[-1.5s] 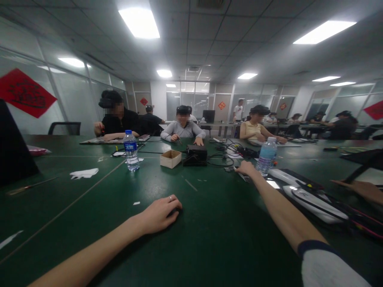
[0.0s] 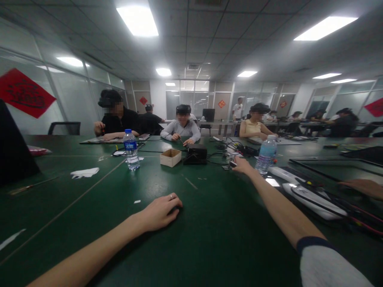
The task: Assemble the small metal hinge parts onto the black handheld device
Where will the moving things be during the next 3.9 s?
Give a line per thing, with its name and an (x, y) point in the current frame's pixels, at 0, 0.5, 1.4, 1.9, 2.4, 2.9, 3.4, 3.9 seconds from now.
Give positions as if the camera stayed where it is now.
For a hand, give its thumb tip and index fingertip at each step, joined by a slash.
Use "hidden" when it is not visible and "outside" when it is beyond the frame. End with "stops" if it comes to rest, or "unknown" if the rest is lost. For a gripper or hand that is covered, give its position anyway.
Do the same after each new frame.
black handheld device with white frame: (241, 171) (241, 170) (248, 168) (249, 170) (252, 164) (214, 202) (195, 232) (181, 241)
right hand: (233, 168)/(234, 162) (233, 168)/(235, 161) (243, 163)/(240, 167) (241, 165)/(239, 168) (242, 159)/(242, 160) (204, 203)/(200, 194) (184, 222)/(180, 204) (229, 158)/(237, 159)

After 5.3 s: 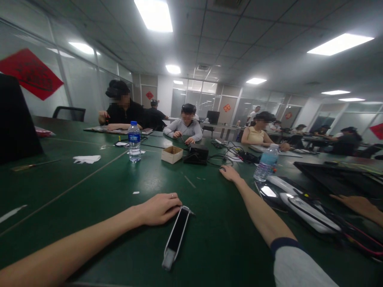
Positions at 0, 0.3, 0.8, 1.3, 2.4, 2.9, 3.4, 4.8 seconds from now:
bunch of small metal hinge parts: (222, 170) (217, 172) (200, 192) (208, 196) stops
right hand: (220, 169)/(221, 167) (217, 171)/(217, 170) (197, 195)/(197, 186) (224, 178)/(227, 177) (194, 209)/(192, 208) (196, 216)/(192, 211) (195, 215)/(192, 213) (219, 191)/(219, 192)

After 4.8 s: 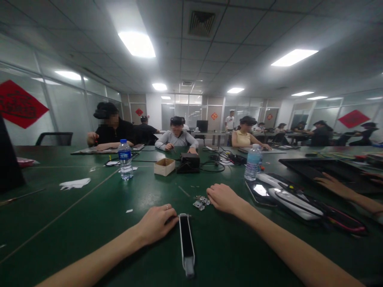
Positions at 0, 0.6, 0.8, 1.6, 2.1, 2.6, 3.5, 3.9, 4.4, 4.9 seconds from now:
right hand: (209, 195)/(210, 197) (207, 201)/(204, 199) (207, 201)/(205, 201) (206, 201)/(204, 201) (214, 191)/(214, 192) (213, 192)/(212, 191) (187, 218)/(184, 219) (183, 222)/(183, 225) (195, 203)/(193, 204) (206, 207)/(205, 207)

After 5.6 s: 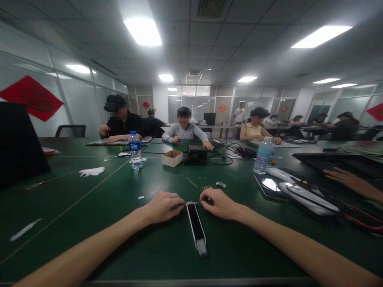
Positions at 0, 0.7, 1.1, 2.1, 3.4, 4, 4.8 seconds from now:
right hand: (202, 203)/(201, 204) (202, 205)/(200, 205) (201, 206)/(198, 204) (199, 206)/(197, 203) (214, 190)/(211, 190) (199, 198)/(198, 198) (201, 203)/(200, 205)

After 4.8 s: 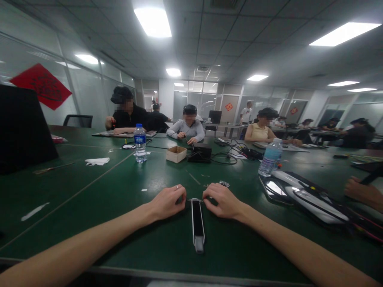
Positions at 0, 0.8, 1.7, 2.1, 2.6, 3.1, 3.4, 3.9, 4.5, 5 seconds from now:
bunch of small metal hinge parts: (216, 187) (216, 187) (216, 187) (211, 189) (229, 183) (233, 183) (236, 183) (242, 184) stops
left hand: (183, 201)/(185, 200) (186, 203)/(188, 200) (187, 204)/(190, 201) (188, 203)/(190, 201) (190, 203)/(190, 200) (189, 203)/(190, 200) (190, 203)/(191, 199) (189, 198)/(192, 194) (192, 203)/(193, 202) (187, 205)/(191, 202)
right hand: (206, 200)/(204, 201) (206, 201)/(205, 203) (210, 193)/(209, 191) (209, 190)/(210, 190) (232, 180)/(235, 184) (218, 185)/(215, 183) (216, 187)/(215, 187) (207, 193)/(203, 194) (199, 206)/(195, 204) (199, 213)/(192, 207)

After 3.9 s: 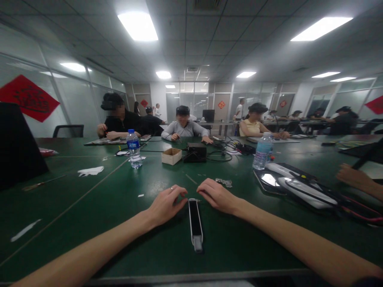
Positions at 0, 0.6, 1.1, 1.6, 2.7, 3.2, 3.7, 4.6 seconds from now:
left hand: (184, 200)/(186, 196) (187, 205)/(188, 204) (182, 206)/(186, 203) (181, 204)/(182, 202) (182, 203)/(184, 202) stops
right hand: (200, 193)/(197, 194) (193, 206)/(189, 205) (193, 214)/(186, 209) (206, 185)/(202, 181) (206, 187)/(205, 183) (206, 187)/(204, 185) (208, 187)/(206, 188) (206, 190)/(208, 190)

